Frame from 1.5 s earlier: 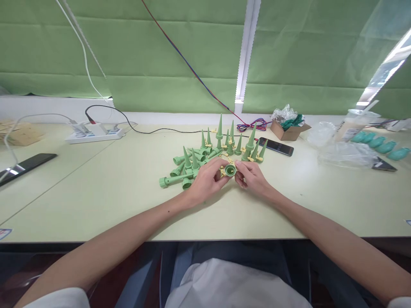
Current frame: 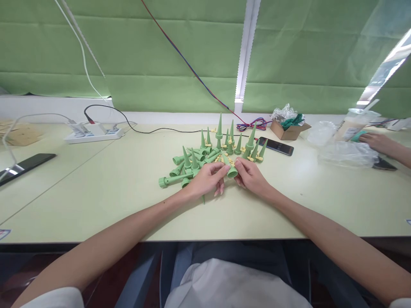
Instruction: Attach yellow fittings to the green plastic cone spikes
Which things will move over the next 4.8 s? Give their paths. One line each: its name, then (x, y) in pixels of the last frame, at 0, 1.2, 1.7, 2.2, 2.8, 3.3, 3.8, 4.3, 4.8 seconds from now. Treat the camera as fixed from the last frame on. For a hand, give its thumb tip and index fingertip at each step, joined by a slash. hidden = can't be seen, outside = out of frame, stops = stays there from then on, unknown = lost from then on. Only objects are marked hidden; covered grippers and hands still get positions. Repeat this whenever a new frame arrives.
left hand: (234, 167)/(227, 178) (231, 172)/(225, 179) (237, 173)/(226, 181) (237, 170)/(227, 179) (236, 170)/(225, 177) (234, 173)/(225, 180) (230, 174)/(234, 173) (233, 162)/(230, 178) (236, 168)/(229, 182)

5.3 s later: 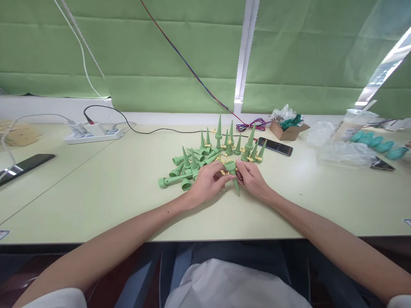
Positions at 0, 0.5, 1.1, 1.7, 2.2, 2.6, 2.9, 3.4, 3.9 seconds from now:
green cone spike with yellow valve: (233, 173) (232, 171) (232, 168) (231, 171) (230, 170) (231, 170) (228, 165) (224, 164) (225, 167)
left hand: (236, 175)/(222, 182) (228, 173)/(231, 173) (231, 162)/(229, 178) (235, 170)/(226, 180) (234, 174)/(224, 182) (230, 176)/(226, 181) (229, 169)/(223, 177) (227, 163)/(221, 176) (229, 162)/(220, 176)
right hand: (236, 160)/(242, 177) (236, 159)/(243, 178) (237, 158)/(240, 173) (236, 162)/(240, 174) (232, 163)/(239, 176) (230, 162)/(241, 177) (232, 160)/(238, 176) (228, 167)/(238, 178) (228, 170)/(240, 178)

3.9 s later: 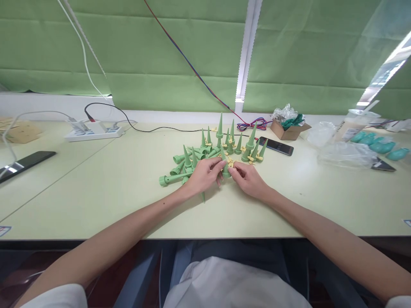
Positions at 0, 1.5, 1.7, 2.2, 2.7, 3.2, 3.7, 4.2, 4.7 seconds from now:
green cone spike with yellow valve: (225, 166) (225, 166) (225, 167) (226, 168) (227, 168) (227, 168) (224, 173) (223, 187) (224, 184)
left hand: (230, 161)/(221, 174) (228, 161)/(224, 177) (229, 160)/(223, 176) (229, 160)/(225, 176) (229, 160)/(230, 175) (230, 161)/(229, 176) (231, 168)/(226, 161) (228, 176)/(229, 178) (239, 197)/(231, 185)
right hand: (229, 169)/(240, 177) (224, 176)/(231, 182) (223, 175)/(234, 182) (222, 176)/(237, 185) (221, 177)/(237, 186) (221, 177)/(240, 184) (237, 158)/(245, 175) (239, 153)/(244, 169) (236, 161)/(239, 166)

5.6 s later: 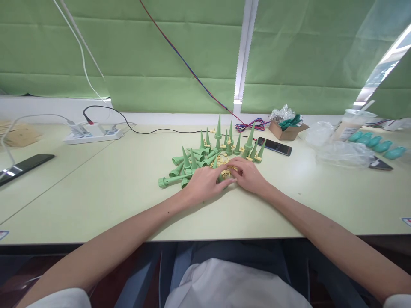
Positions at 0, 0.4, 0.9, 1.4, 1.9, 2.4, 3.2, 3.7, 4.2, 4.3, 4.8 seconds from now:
small yellow screw fitting: hidden (227, 167) (225, 167) (224, 168) (223, 167) (224, 166) (225, 165) (229, 163) (233, 158) stops
left hand: (233, 180)/(227, 172) (225, 171)/(225, 170) (220, 170)/(224, 167) (223, 172)/(227, 166) (226, 170)/(226, 167) (227, 164)/(224, 167) (226, 166)/(227, 171) (223, 168)/(225, 171) (231, 179)/(225, 181) (231, 179)/(225, 182) (229, 180)/(226, 185)
right hand: (232, 168)/(225, 169) (230, 170)/(223, 169) (231, 168)/(224, 170) (229, 169)/(222, 171) (229, 169)/(221, 170) (227, 169)/(225, 166) (227, 168)/(226, 167) (230, 165)/(230, 167) (234, 160)/(234, 163) stops

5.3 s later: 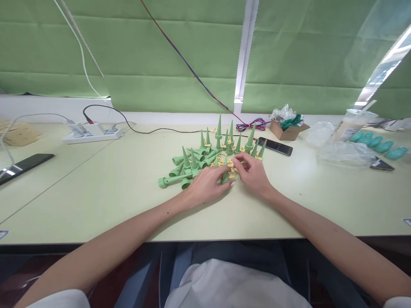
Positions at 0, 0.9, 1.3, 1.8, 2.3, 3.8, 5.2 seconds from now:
green cone spike with yellow valve: (225, 172) (220, 161) (218, 166) (217, 166) (217, 167) stops
small yellow screw fitting: (233, 157) (236, 156) (236, 156) (234, 158) (232, 160) (228, 164) (226, 166)
left hand: (231, 181)/(231, 176) (226, 164)/(220, 160) (226, 160)/(219, 165) (223, 159)/(220, 165) (224, 159)/(219, 166) (226, 163)/(224, 168) (227, 162)/(223, 171)
right hand: (233, 160)/(233, 163) (236, 158)/(237, 162) (236, 158)/(236, 162) (235, 161)/(235, 165) (233, 163)/(233, 167) (228, 166)/(227, 169) (228, 165)/(234, 175)

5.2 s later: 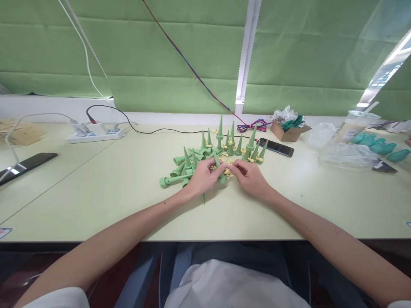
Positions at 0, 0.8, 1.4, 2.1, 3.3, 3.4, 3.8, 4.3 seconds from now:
right hand: (229, 166)/(235, 175) (229, 166)/(235, 176) (230, 164)/(239, 181) (228, 170)/(226, 170) (227, 170)/(227, 172) (227, 170)/(228, 174) (227, 167)/(239, 179) (227, 171)/(228, 171)

